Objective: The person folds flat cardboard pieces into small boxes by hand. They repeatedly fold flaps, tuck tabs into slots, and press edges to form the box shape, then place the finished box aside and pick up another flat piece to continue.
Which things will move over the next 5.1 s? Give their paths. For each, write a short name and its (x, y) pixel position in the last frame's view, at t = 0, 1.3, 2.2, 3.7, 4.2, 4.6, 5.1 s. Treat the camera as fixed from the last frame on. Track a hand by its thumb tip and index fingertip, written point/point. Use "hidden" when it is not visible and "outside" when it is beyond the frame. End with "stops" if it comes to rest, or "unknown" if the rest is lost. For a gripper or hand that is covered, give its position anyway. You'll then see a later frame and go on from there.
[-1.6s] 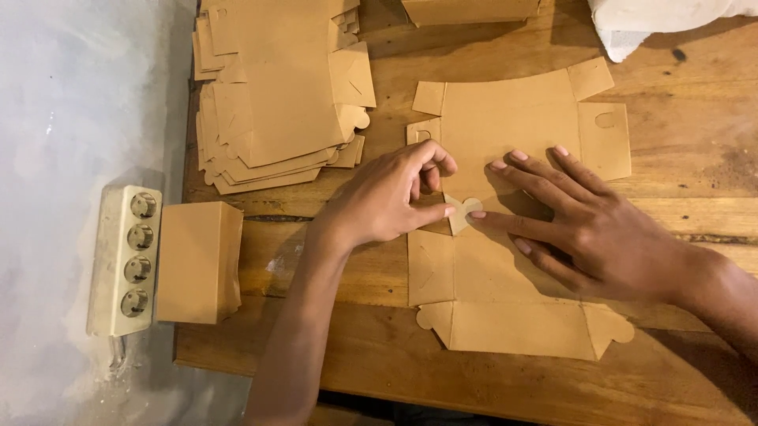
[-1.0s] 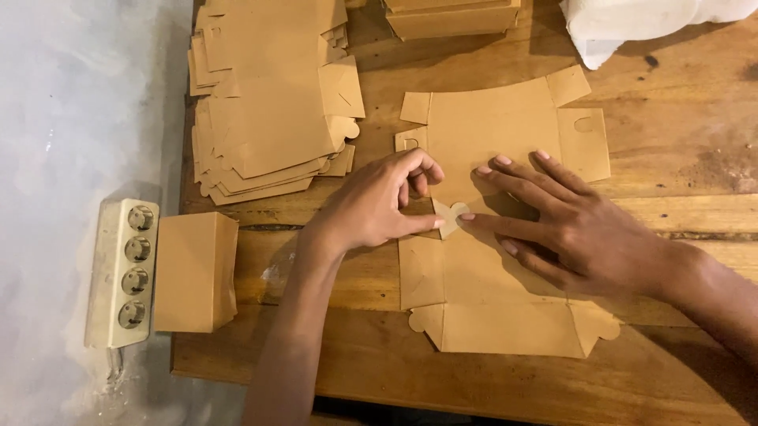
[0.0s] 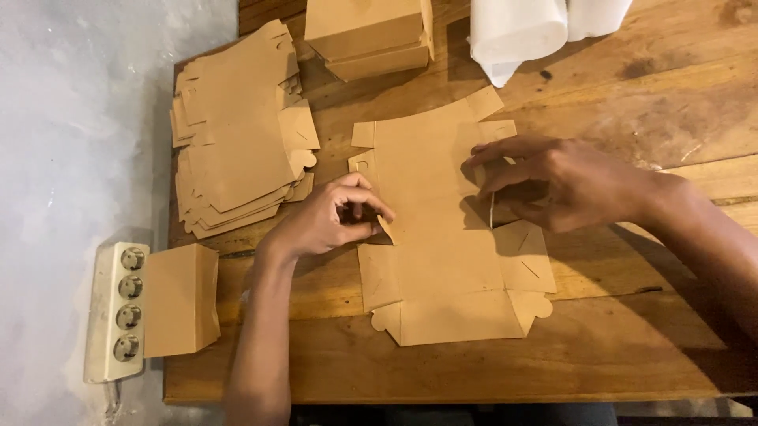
flat cardboard box blank: (441, 220) (430, 226) (460, 280) (454, 276) stops
left hand: (375, 234)/(391, 223) (391, 210)/(351, 127) (472, 289)/(468, 187) (468, 254)/(461, 211) stops
right hand: (510, 207)/(479, 202) (493, 176)/(516, 185) (493, 226)/(476, 213) (490, 243)/(470, 173) (475, 213)/(468, 167) (472, 191)/(467, 161) (489, 243)/(456, 161)

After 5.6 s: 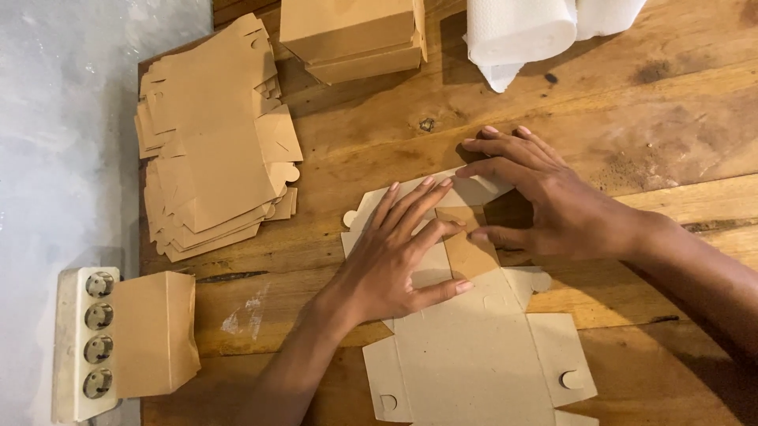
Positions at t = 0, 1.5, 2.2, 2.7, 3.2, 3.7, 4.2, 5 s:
left hand: (469, 286)/(457, 234) (380, 232)/(382, 211) (364, 289)/(339, 244) (385, 265)/(391, 226) (389, 267)/(380, 222) (399, 294)/(395, 223) (385, 248)/(386, 217) (399, 297)/(396, 223)
right hand: (476, 241)/(455, 175) (468, 217)/(458, 169) (487, 250)/(448, 178) (471, 227)/(415, 215) (479, 247)/(413, 236) (470, 248)/(414, 236) stops

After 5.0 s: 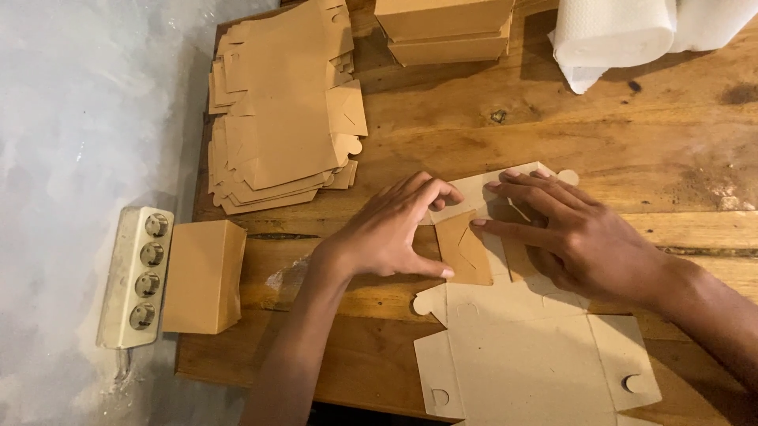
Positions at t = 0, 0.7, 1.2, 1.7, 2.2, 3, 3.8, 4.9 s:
flat cardboard box blank: (516, 301) (516, 301) (516, 300) (517, 301) (518, 303) (526, 308) (466, 359) (538, 322)
left hand: (449, 279)/(457, 207) (444, 228)/(450, 203) (450, 247)/(453, 206) (451, 279)/(459, 209) (448, 242)/(457, 207) (450, 273)/(454, 218) (359, 185)/(380, 122) (553, 308)/(554, 202)
right hand: (528, 240)/(478, 222) (528, 239)/(479, 221) (525, 240)/(479, 220) (528, 240)/(481, 221) (525, 234)/(489, 200) (522, 233)/(508, 221) (600, 346)/(573, 363) (600, 244)/(576, 227)

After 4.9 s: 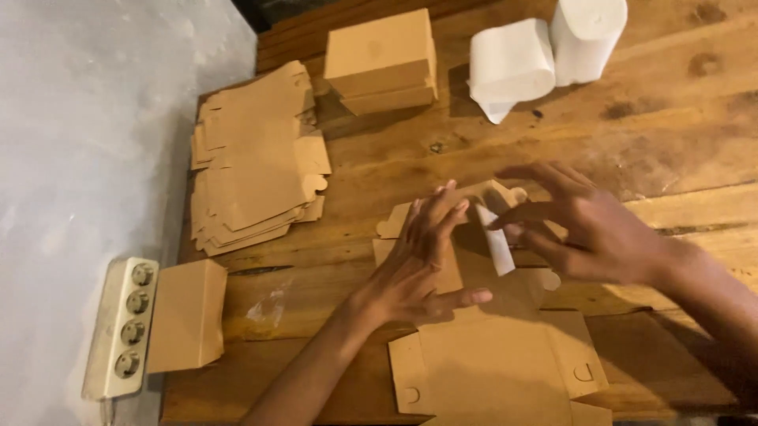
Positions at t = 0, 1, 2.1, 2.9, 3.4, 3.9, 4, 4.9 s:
flat cardboard box blank: (476, 310) (474, 294) (475, 296) (475, 298) (475, 298) (472, 304) (471, 305) (465, 300)
left hand: (487, 295)/(465, 205) (489, 280)/(478, 239) (489, 281)/(478, 242) (487, 282)/(478, 241) (487, 282)/(478, 241) (413, 291)/(397, 215) (398, 289)/(377, 233) (397, 280)/(385, 237)
right hand: (516, 238)/(500, 228) (491, 225)/(497, 196) (493, 236)/(469, 178) (507, 266)/(469, 175) (493, 246)/(467, 175) (489, 217)/(471, 175) (489, 224)/(471, 179) (497, 240)/(450, 212)

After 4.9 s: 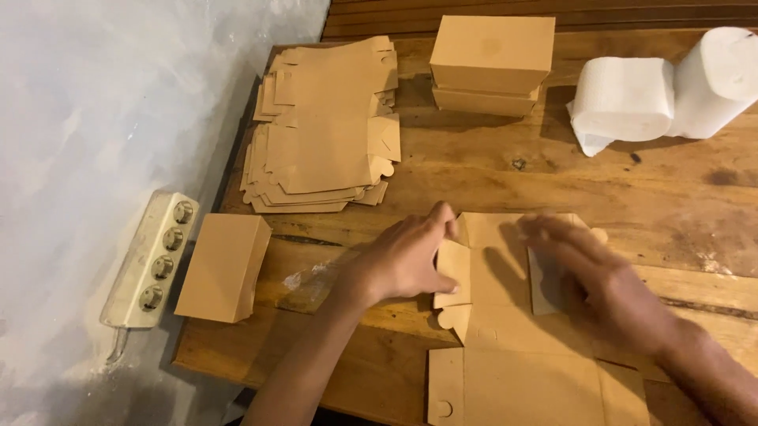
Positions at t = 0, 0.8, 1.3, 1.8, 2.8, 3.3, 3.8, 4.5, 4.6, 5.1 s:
left hand: (454, 291)/(451, 244) (479, 265)/(475, 237) (478, 301)/(479, 237) (476, 260)/(477, 235) (481, 265)/(480, 239) (482, 282)/(482, 239) (483, 283)/(484, 240) (484, 275)/(483, 237) (482, 286)/(484, 238) (483, 300)/(486, 240)
right hand: (568, 278)/(530, 237) (551, 289)/(502, 266) (550, 290)/(501, 263) (549, 284)/(503, 262) (544, 281)/(506, 262) (550, 281)/(508, 263) (551, 290)/(510, 259) (549, 291)/(509, 261) (551, 283)/(509, 262) (554, 286)/(509, 265)

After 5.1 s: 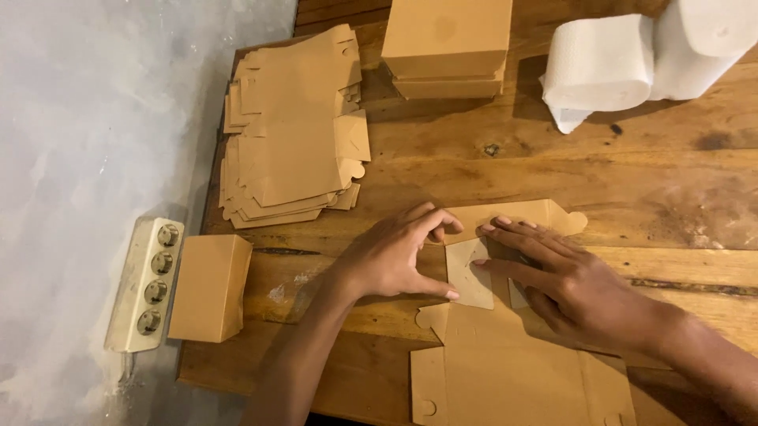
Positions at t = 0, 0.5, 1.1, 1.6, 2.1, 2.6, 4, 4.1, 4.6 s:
flat cardboard box blank: (509, 329) (511, 332) (514, 335) (514, 334) (520, 339) (406, 269) (480, 297) (477, 297) (473, 291)
left hand: (455, 300)/(457, 236) (452, 263)/(454, 238) (456, 280)/(457, 241) (453, 284)/(459, 239) (450, 299)/(446, 251) (308, 246)/(287, 214) (551, 372)/(543, 217) (547, 370)/(542, 221) (542, 363)/(542, 232)
right hand: (527, 280)/(477, 264) (530, 281)/(480, 263) (530, 282)/(521, 276) (575, 250)/(577, 260) (587, 240)/(587, 264) (588, 286)/(556, 274) (589, 247)/(566, 245) (566, 273)/(550, 261) (562, 262)/(562, 214)

